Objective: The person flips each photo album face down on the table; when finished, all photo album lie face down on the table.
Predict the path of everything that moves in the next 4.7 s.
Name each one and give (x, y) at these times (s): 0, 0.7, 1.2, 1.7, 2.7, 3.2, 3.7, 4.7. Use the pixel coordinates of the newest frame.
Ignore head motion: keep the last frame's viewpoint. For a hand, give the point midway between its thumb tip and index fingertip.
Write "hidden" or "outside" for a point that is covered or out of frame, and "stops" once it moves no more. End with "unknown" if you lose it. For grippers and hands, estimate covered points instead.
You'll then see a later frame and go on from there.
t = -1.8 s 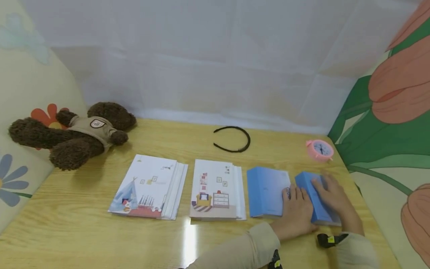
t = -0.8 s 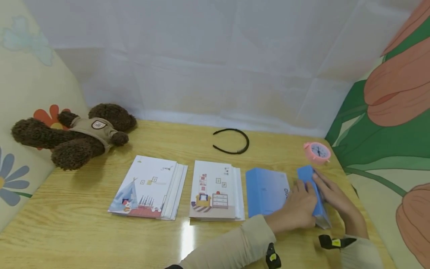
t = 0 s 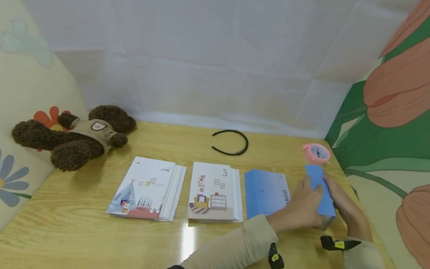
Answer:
blue Polaroid photo album: (320, 196) (322, 195) (324, 195) (323, 200) (325, 204) stops
left hand: (307, 199) (304, 207) (301, 203) (303, 210) (277, 204) (247, 201) (246, 201) (252, 193)
right hand: (306, 171) (309, 172) (317, 172) (317, 184) (299, 166) (268, 166) (260, 175) (258, 168)

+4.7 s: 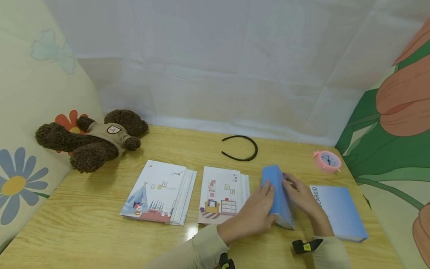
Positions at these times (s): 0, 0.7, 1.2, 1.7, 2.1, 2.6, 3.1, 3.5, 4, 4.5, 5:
blue Polaroid photo album: (277, 197) (285, 194) (286, 194) (289, 193) (291, 194) (292, 195) (286, 196) (286, 198) (289, 199) stops
left hand: (262, 199) (273, 197) (271, 206) (270, 206) (267, 203) (269, 204) (262, 205) (261, 204) (211, 192) (196, 205) (198, 205)
right hand: (269, 174) (270, 167) (272, 167) (277, 167) (283, 168) (285, 173) (281, 181) (282, 183) (241, 169) (219, 175) (217, 176)

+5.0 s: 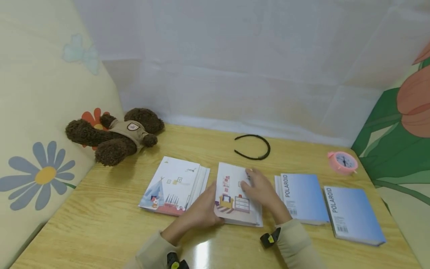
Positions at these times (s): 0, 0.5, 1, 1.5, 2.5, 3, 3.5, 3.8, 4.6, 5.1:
pink photo album with room illustration: (239, 194) (238, 191) (243, 188) (250, 187) (255, 187) (253, 190) (248, 192) (247, 193) (244, 194) (243, 195)
left hand: (211, 200) (211, 191) (220, 188) (234, 192) (233, 202) (226, 202) (219, 202) (219, 201) (216, 199) (164, 183)
right hand: (230, 174) (227, 168) (233, 156) (240, 154) (248, 157) (250, 163) (248, 169) (247, 173) (240, 173) (199, 157)

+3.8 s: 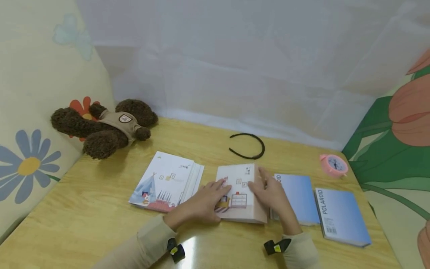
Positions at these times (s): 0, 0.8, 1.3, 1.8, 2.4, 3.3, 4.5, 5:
white photo album with tent illustration: (167, 183) (167, 183) (167, 183) (168, 184) (168, 184) (165, 179) (179, 179) (180, 180)
left hand: (212, 200) (210, 197) (156, 180) (137, 189) (138, 191) (143, 180) (168, 189) (172, 193)
right hand: (241, 172) (235, 172) (193, 154) (171, 162) (172, 163) (166, 154) (175, 145) (175, 145)

